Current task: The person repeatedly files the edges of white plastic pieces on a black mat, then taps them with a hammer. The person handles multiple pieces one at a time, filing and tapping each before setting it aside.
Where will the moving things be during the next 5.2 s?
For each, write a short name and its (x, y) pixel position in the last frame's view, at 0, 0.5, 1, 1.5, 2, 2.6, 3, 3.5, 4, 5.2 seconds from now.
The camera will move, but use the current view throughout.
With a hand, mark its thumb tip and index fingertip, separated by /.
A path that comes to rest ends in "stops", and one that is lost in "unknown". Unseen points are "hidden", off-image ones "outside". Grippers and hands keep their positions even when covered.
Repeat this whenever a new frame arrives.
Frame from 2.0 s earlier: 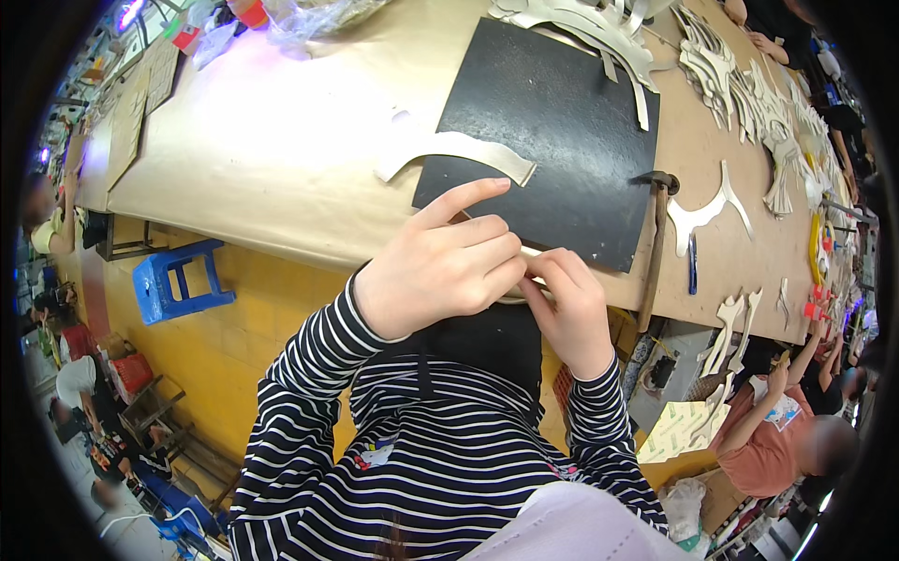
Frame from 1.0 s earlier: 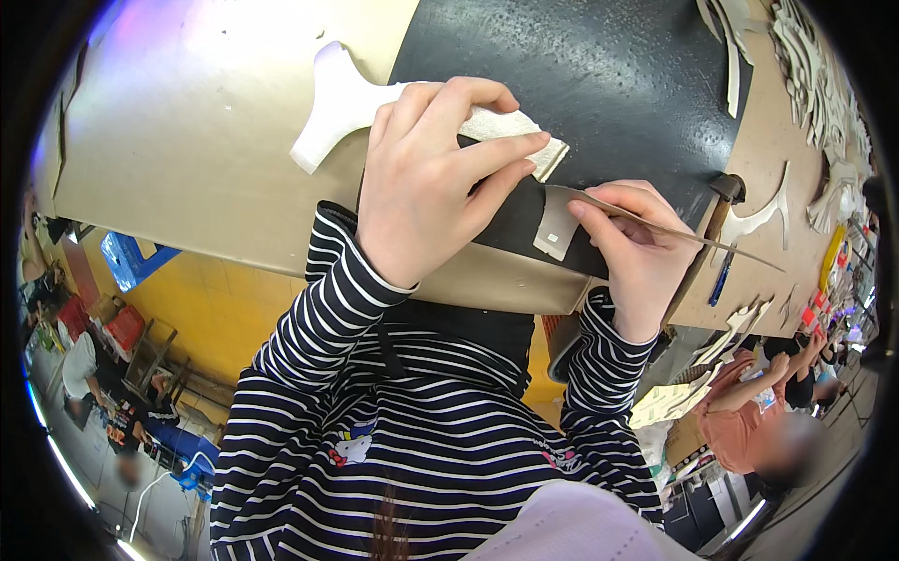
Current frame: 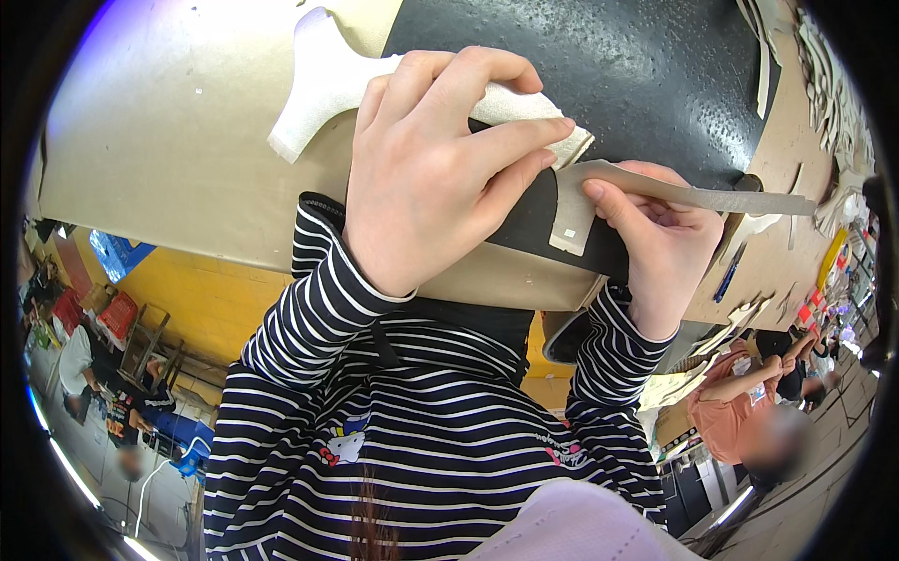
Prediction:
white Y-shaped piece: (393, 74) (396, 70) (397, 69) (396, 67) (406, 67) (421, 67) (414, 66) (448, 82) stops
white curved strip: (635, 184) (638, 183) (639, 183) (629, 196) (631, 196) (638, 194) (626, 219) (672, 320) (600, 405) (547, 420)
long white double-forked piece: (759, 224) (759, 224) (759, 224) (759, 224) (759, 224) (759, 224) (759, 224) (759, 224) (745, 253) (700, 294)
blue thread snips: (728, 275) (728, 275) (728, 275) (728, 275) (728, 275) (728, 275) (728, 275) (728, 275) (717, 314) (576, 405)
left hand: (525, 151)/(555, 124) (525, 151)/(556, 125) (529, 169)/(557, 130) (539, 169)/(550, 149) (545, 158)/(542, 151) (537, 170)/(541, 156) (546, 151)/(558, 134) (643, 315)/(648, 277) (593, 399)/(599, 373) (543, 412)/(541, 389)
right hand: (586, 185)/(607, 162) (589, 180)/(604, 161) (589, 179)/(602, 160) (588, 185)/(598, 172) (586, 184)/(599, 172) (585, 182)/(596, 171) (588, 196)/(605, 188) (677, 274)/(704, 247) (733, 310)/(721, 298) (585, 408)/(554, 379)

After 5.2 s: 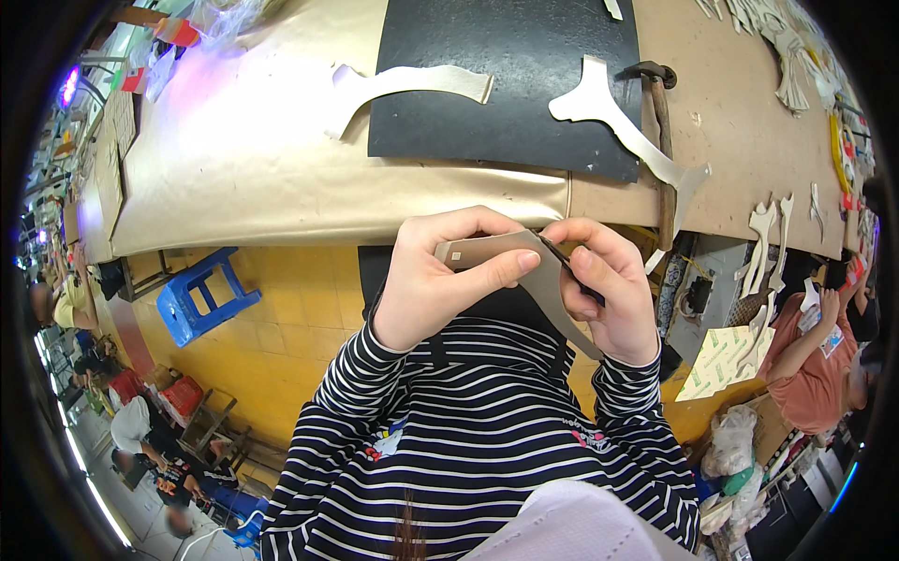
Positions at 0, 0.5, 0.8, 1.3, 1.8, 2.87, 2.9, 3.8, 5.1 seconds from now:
white curved strip: (541, 278) (536, 277) (536, 275) (536, 276) (535, 276) (534, 280) (534, 280) (518, 236) (502, 225)
blue thread snips: (570, 266) (567, 269) (566, 267) (564, 268) (562, 267) (556, 271) (556, 271) hidden (595, 133)
left hand: (528, 259)/(522, 245) (525, 254)/(517, 241) (524, 253)/(519, 238) (526, 252)/(518, 240) (525, 252)/(518, 240) (524, 256)/(516, 242) (524, 255)/(516, 241) (496, 202)/(497, 187) (457, 191)/(470, 169)
right hand: (568, 249)/(534, 239) (567, 250)/(533, 243) (567, 249)/(534, 245) (564, 246)/(538, 246) (559, 243)/(537, 246) (555, 243)/(534, 249) (555, 242)/(534, 248) (563, 185)/(548, 167) (584, 130)/(594, 113)

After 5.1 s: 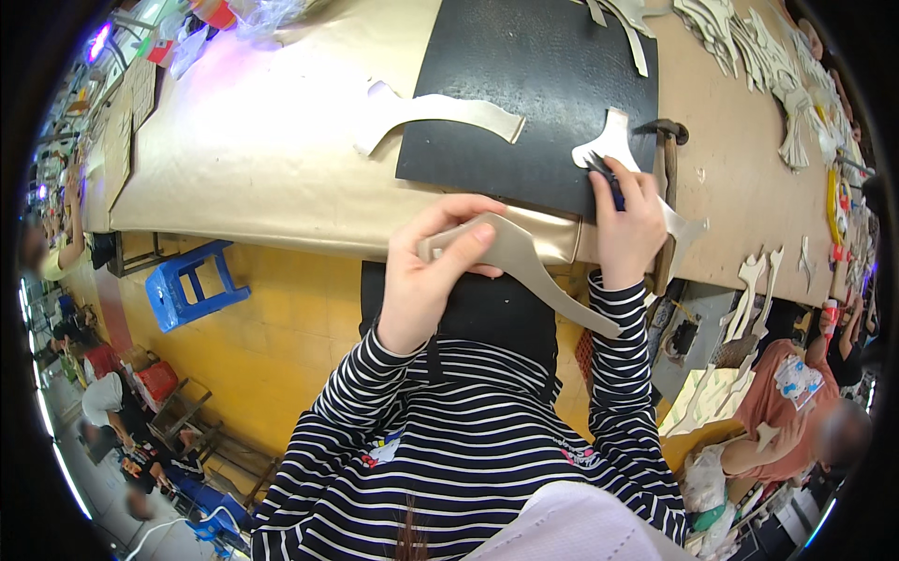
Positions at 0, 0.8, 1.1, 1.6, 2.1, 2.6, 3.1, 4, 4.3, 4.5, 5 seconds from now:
white Y-shaped piece: (435, 108) (424, 107) (416, 113) (418, 115) (418, 114) (416, 113) (418, 112) (417, 115) (465, 122) stops
white curved strip: (523, 261) (602, 168) (589, 143) (580, 147) (575, 144) stops
blue thread snips: (607, 180) (682, 174) stops
left hand: (486, 225)/(499, 205) (497, 145)/(503, 125) (501, 143)/(506, 129) (502, 145)/(506, 132) (499, 150)/(504, 131) (499, 151)/(505, 124) (499, 151)/(507, 124) (500, 157)/(510, 128) stops
right hand: (598, 177)/(610, 162) (556, 170)/(560, 161) (540, 158)/(545, 152) (539, 159)/(543, 150) (538, 158)/(542, 147) (538, 157)/(543, 146) (536, 156)/(541, 146) (536, 155)/(540, 146) (536, 150)/(540, 141) stops

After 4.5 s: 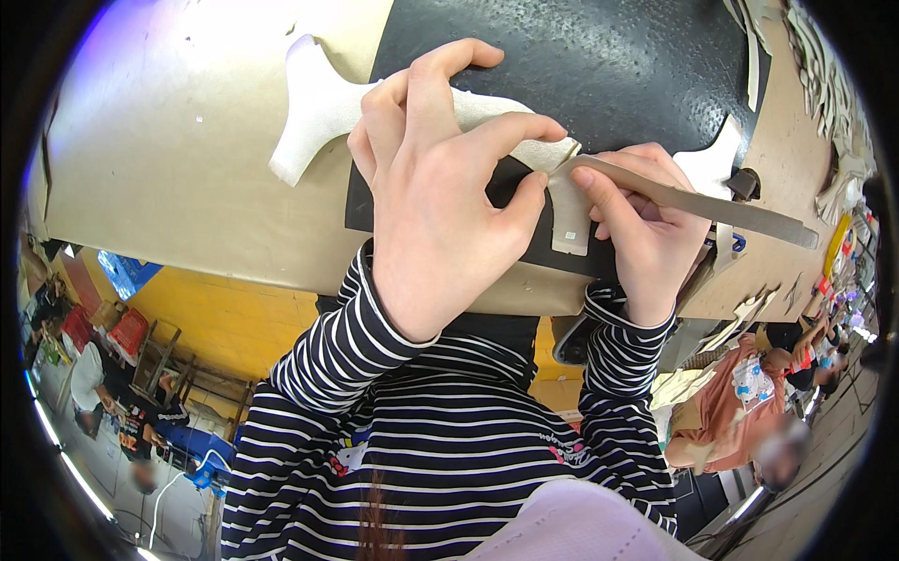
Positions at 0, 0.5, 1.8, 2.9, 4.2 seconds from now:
white Y-shaped piece: (471, 108) (469, 111) (470, 108) (419, 106) (417, 72)
white curved strip: (639, 185) (639, 183) (640, 172) (618, 149) (586, 119)
wooden-handled hammer: (702, 266) (702, 266) (702, 266) (702, 266) (861, 312)
left hand: (513, 178)/(543, 139) (517, 180)/(542, 143) (540, 162)/(541, 141) (545, 158)/(545, 148) (513, 163)/(574, 109)
right hand: (577, 174)/(586, 157) (579, 168)/(587, 154) (579, 166)/(586, 150) (574, 156)/(587, 145) unknown

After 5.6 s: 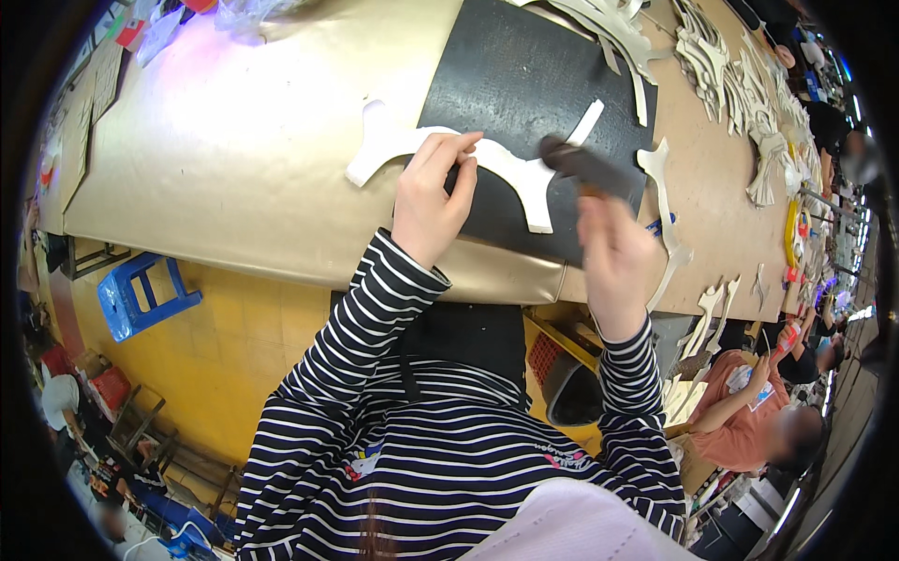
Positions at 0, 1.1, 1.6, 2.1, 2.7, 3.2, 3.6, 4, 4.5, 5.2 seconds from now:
white Y-shaped piece: (420, 137) outside hidden hidden hidden hidden hidden hidden hidden hidden
white curved strip: (545, 165) (635, 12) hidden hidden hidden hidden hidden hidden hidden hidden
long white double-forked piece: (664, 210) (664, 210) (644, 215) (666, 156) (634, 100) stops
wooden-handled hammer: (590, 189) (698, 221) (696, 228) stops
white Y-shaped piece: hidden (732, 313) (732, 313) (732, 313) (723, 294) (733, 292) (775, 294) (647, 232) (608, 242) (598, 309)
white curved strip: hidden hidden hidden hidden hidden hidden (736, 282) (600, 231) (533, 248) (513, 144)
left hand: (469, 157)/(477, 135) outside (618, 197)/(645, 186) (665, 140)/(681, 147) (624, 89)/(648, 73) (468, 177)/(489, 157) (527, 267)/(548, 241) (543, 281)/(540, 239) (490, 285)/(492, 250) (520, 236)/(528, 208)
right hand: (586, 203)/(584, 180) (702, 246)/(708, 236) (647, 247)/(657, 233) (670, 317)/(694, 302) (708, 313)/(721, 306) (723, 307)/(732, 306) (761, 289)/(766, 281) (605, 247)/(596, 235) (629, 236)/(585, 225) (577, 321)/(587, 297)

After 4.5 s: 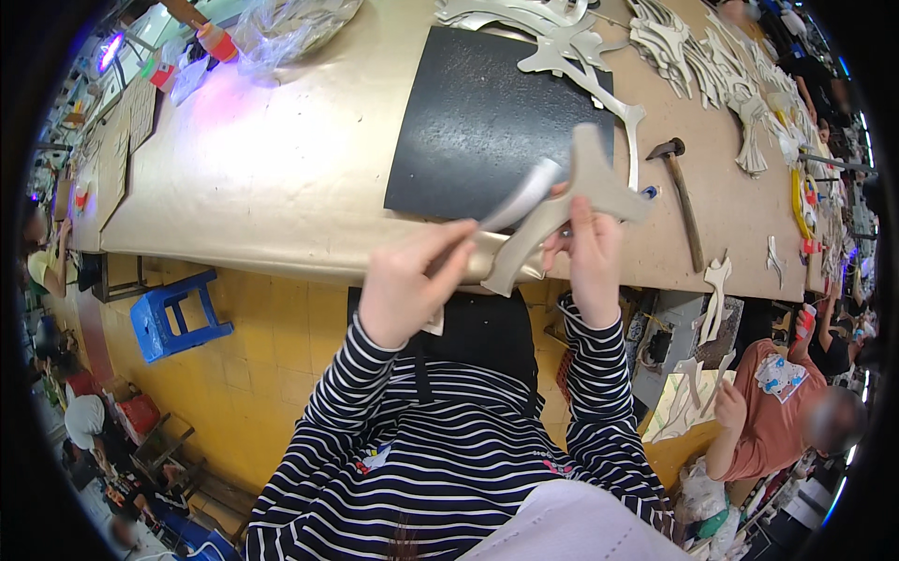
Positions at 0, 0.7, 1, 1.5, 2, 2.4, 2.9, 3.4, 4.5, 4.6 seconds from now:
white Y-shaped piece: (569, 203) (558, 255) (486, 229) (534, 252) (542, 255) (435, 159) (435, 159) (435, 159) (425, 135) (424, 135)
white curved strip: (499, 217) (471, 135) (471, 135) (471, 135) (471, 153) (343, 109) (474, 225) (467, 183) (561, 158) (561, 159)
left hand: (465, 254)/(464, 224) (484, 206)/(497, 190) (481, 227)/(483, 205) (496, 236)/(508, 220) (461, 155)/(470, 138) (341, 90)/(341, 78) (471, 196)/(470, 173) (426, 189)/(417, 209) (480, 174)/(495, 161) (482, 174)/(495, 160)
right hand: (584, 193)/(548, 195) (548, 276)/(545, 245) (541, 249)/(530, 224) (546, 246)/(537, 242) (564, 242)/(554, 241) (448, 200)/(444, 208) (495, 234)/(492, 219) (475, 280)/(490, 248) (533, 184)/(537, 177) (531, 185)/(535, 178)

